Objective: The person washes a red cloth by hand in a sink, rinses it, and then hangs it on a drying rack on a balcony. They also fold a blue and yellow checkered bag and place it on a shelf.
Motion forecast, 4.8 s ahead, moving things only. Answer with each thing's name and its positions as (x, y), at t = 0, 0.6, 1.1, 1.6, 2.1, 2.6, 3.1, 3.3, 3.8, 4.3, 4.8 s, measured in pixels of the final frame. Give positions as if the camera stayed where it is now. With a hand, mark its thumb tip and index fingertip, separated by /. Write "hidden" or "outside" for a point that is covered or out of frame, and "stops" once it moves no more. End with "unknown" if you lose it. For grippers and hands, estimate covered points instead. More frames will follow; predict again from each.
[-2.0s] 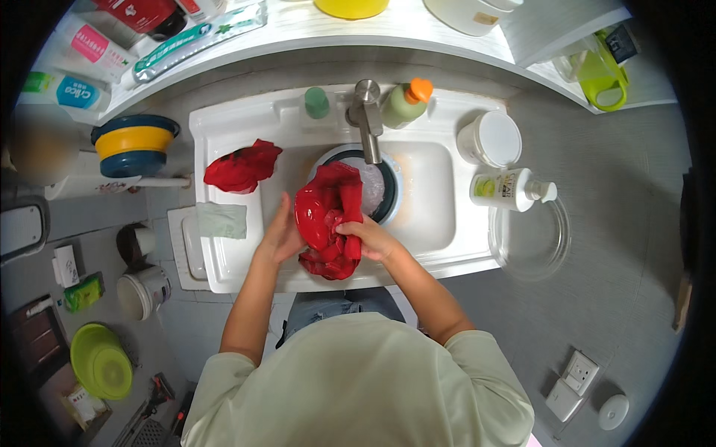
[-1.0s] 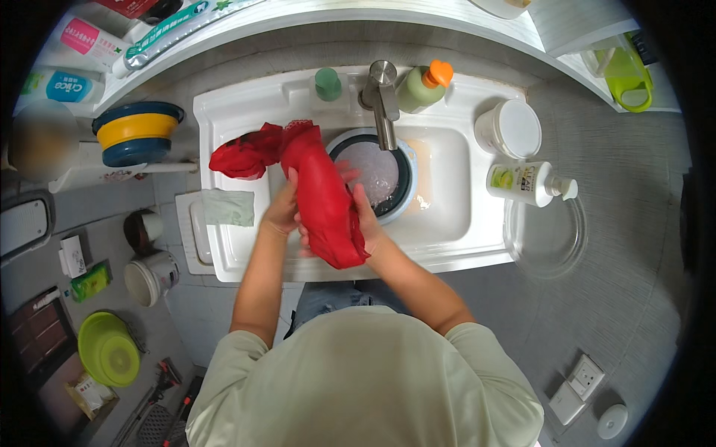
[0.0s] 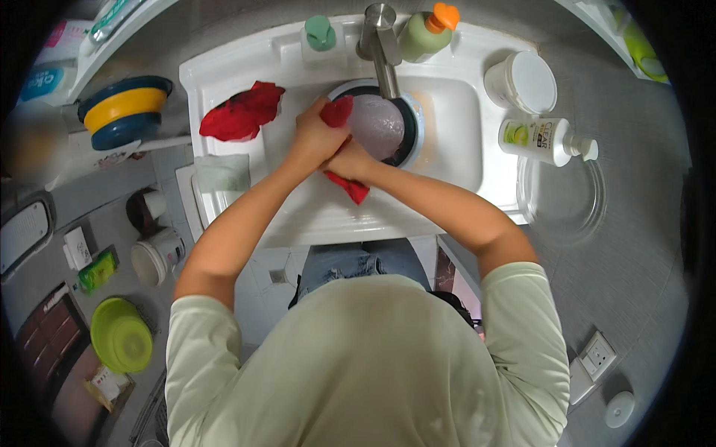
red lace-trimmed cloth: (341, 151) (327, 171) (314, 193) (333, 161) (275, 225) (264, 271) (238, 262) (223, 253) (202, 252) (206, 267) (209, 292)
light blue collapsible basin: (375, 127) (375, 127) (375, 127) (375, 127) (369, 132) (398, 153) (418, 144) (433, 161) (292, 237) (144, 287) (109, 319)
left hand: (344, 126)/(332, 106) (265, 122)/(359, 93) (321, 123)/(316, 118) (340, 133)/(329, 124) (246, 193)/(255, 191) (228, 254)/(238, 246) (204, 240)/(216, 234) (191, 232)/(203, 227) (179, 225)/(200, 213) (200, 236)/(218, 230) (199, 271)/(218, 267)
right hand: (312, 162)/(316, 148) (356, 162)/(313, 191) (291, 239)/(304, 241) (319, 181)/(324, 174) (408, 142)/(408, 138) (444, 132)/(443, 126) (464, 97)/(467, 93) (460, 88)/(467, 71) (446, 150)/(453, 132) (336, 203)/(341, 176) (283, 125)/(283, 112)

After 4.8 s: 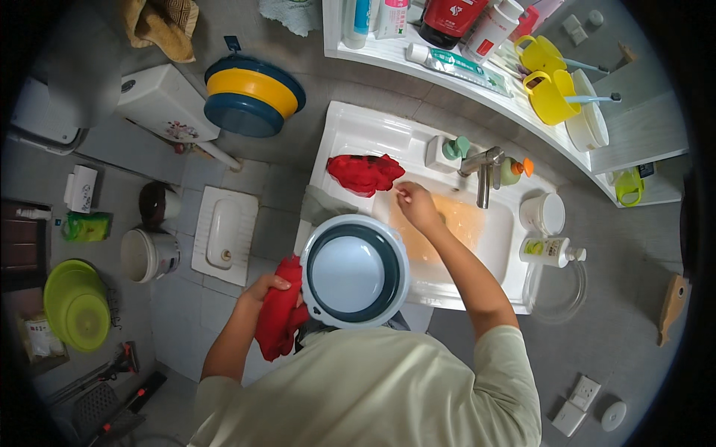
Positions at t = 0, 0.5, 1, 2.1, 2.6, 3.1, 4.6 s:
red lace-trimmed cloth: (281, 310) (268, 326) (289, 296) (275, 351) (276, 380) (276, 364) (295, 365)
red cloth with dark patches: (364, 173) (360, 153) stops
light blue collapsible basin: (352, 272) (352, 272) (380, 260) (348, 245) stops
small metal sink fitting: hidden hidden hidden hidden hidden (437, 224) (451, 192)
left hand: (282, 285)/(300, 289) (257, 305)/(277, 290) (285, 264)/(308, 254) (252, 321)/(268, 302) (250, 354)/(261, 337) (251, 339)/(263, 319) (271, 341)/(287, 323)
right hand: (397, 197)/(399, 187) (379, 145)/(382, 138) (406, 266)/(401, 261) (432, 247)/(429, 245) (422, 218)/(422, 211) (444, 220)/(435, 217) (453, 194)/(454, 194)

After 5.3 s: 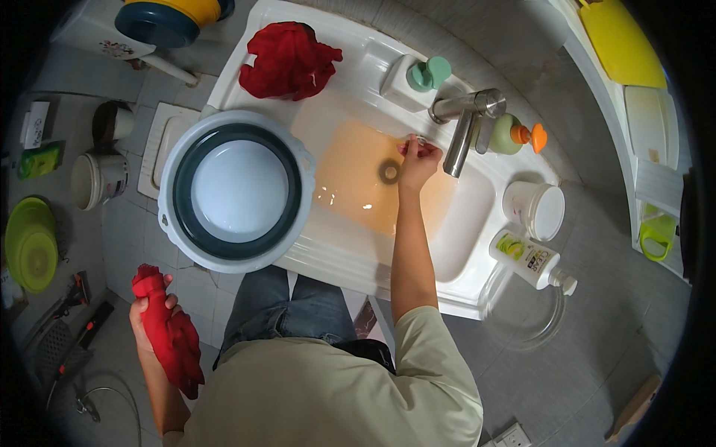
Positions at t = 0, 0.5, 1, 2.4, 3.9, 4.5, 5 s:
red lace-trimmed cloth: (169, 332) (166, 333) (161, 327) (45, 268) (191, 82) (179, 118) (143, 184)
red cloth with dark patches: (288, 61) (288, 61) (288, 61) (288, 61) outside (255, 51) (397, 227)
dark gray bowl: hidden hidden hidden hidden (260, 41) (260, 41) (401, 221)
left hand: (142, 299)/(167, 277) (141, 300)/(162, 280) (126, 299)/(142, 275) (25, 246)/(33, 224) (190, 103)/(226, 61) (176, 147)/(192, 93) (179, 150)/(205, 114)
right hand: (413, 138)/(421, 144) (415, 138)/(425, 146) (366, 225)/(361, 223) unknown

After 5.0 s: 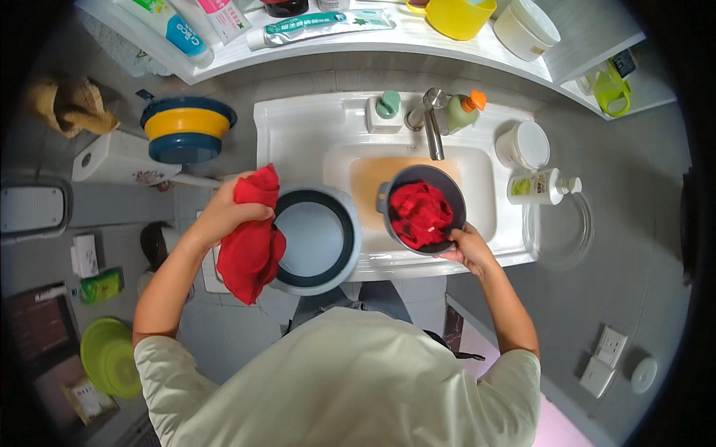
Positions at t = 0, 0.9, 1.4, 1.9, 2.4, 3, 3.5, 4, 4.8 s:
red lace-trimmed cloth: (251, 237) (420, 161) (393, 178) (341, 225) (353, 224) (430, 159) stops
red cloth with dark patches: (421, 212) (429, 181) (420, 176) (425, 186) (424, 184) (430, 183) (423, 184) (426, 184) (419, 186)
dark gray bowl: (424, 209) (424, 179) (414, 173) (422, 183) (421, 182) (424, 181) (419, 182) (422, 181) (416, 183)
left hand: (269, 209)/(273, 188) (432, 118)/(440, 127) (403, 132)/(414, 130) (325, 182)/(350, 160) (353, 187)/(367, 166) (434, 170)/(444, 140) (431, 164)/(444, 137) stops
right hand: (450, 234)/(444, 223) (441, 198)/(440, 183) (435, 194)/(438, 181) (437, 205)/(435, 193) (434, 205)/(433, 190) (433, 205)/(439, 190) (432, 205)/(438, 189) (434, 203)/(438, 188) (427, 204)/(428, 189)

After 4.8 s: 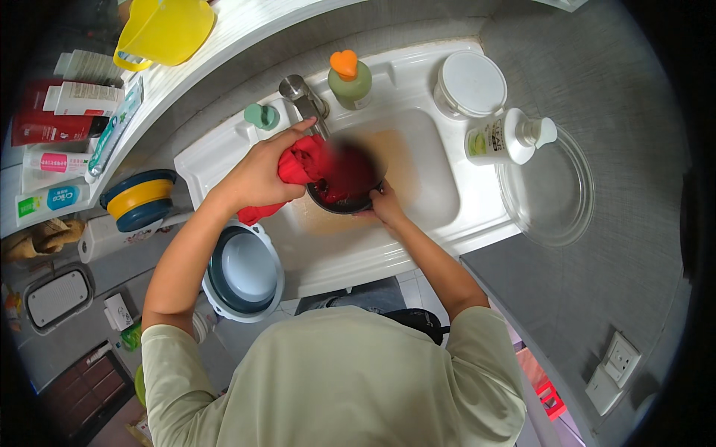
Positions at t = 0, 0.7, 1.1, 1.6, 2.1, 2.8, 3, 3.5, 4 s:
red lace-trimmed cloth: (294, 171) (223, 213) (158, 339) (177, 364) (179, 354) (181, 360) (183, 358) (188, 367) (194, 358)
red cloth with dark patches: (349, 179) (339, 184) (257, 194) (209, 189) stops
light blue collapsible basin: (242, 270) (242, 270) (242, 270) (242, 270) (242, 270) (242, 270) (203, 295) (288, 254) (373, 232)
dark gray bowl: (346, 177) (339, 184) (258, 195) (210, 189) stops
left hand: (296, 185)/(311, 143) (218, 195)/(222, 151) (134, 337)/(127, 305) (156, 365)/(151, 341) (153, 352)/(151, 330) (153, 356)/(151, 336) (155, 355)/(153, 337) (162, 363)/(161, 348) (168, 354)/(168, 340)
right hand: (370, 193)/(371, 173) (374, 193)/(373, 173) (306, 196)/(303, 178) (246, 179)/(243, 168) (365, 188)/(361, 175) (347, 195)/(347, 177) (297, 251)/(303, 233) (378, 213)/(388, 207) (439, 173)/(439, 180)

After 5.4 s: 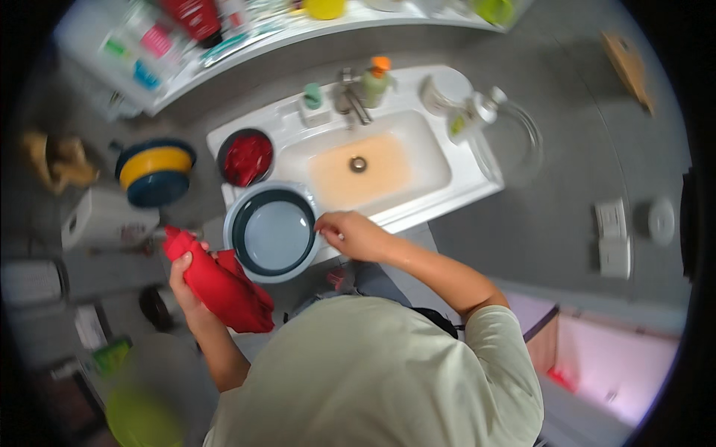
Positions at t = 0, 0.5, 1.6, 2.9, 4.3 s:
red lace-trimmed cloth: (219, 284) (458, 332) (582, 323) (619, 170) (591, 63)
left hand: (187, 254)/(194, 234) (482, 306)/(483, 295) (593, 302)/(588, 303) (618, 158)/(616, 159) (589, 57)/(587, 58)
right hand: (328, 231)/(322, 224) (484, 347)/(483, 339) (599, 338)/(594, 342) (636, 187)/(636, 191) (598, 58)/(600, 61)

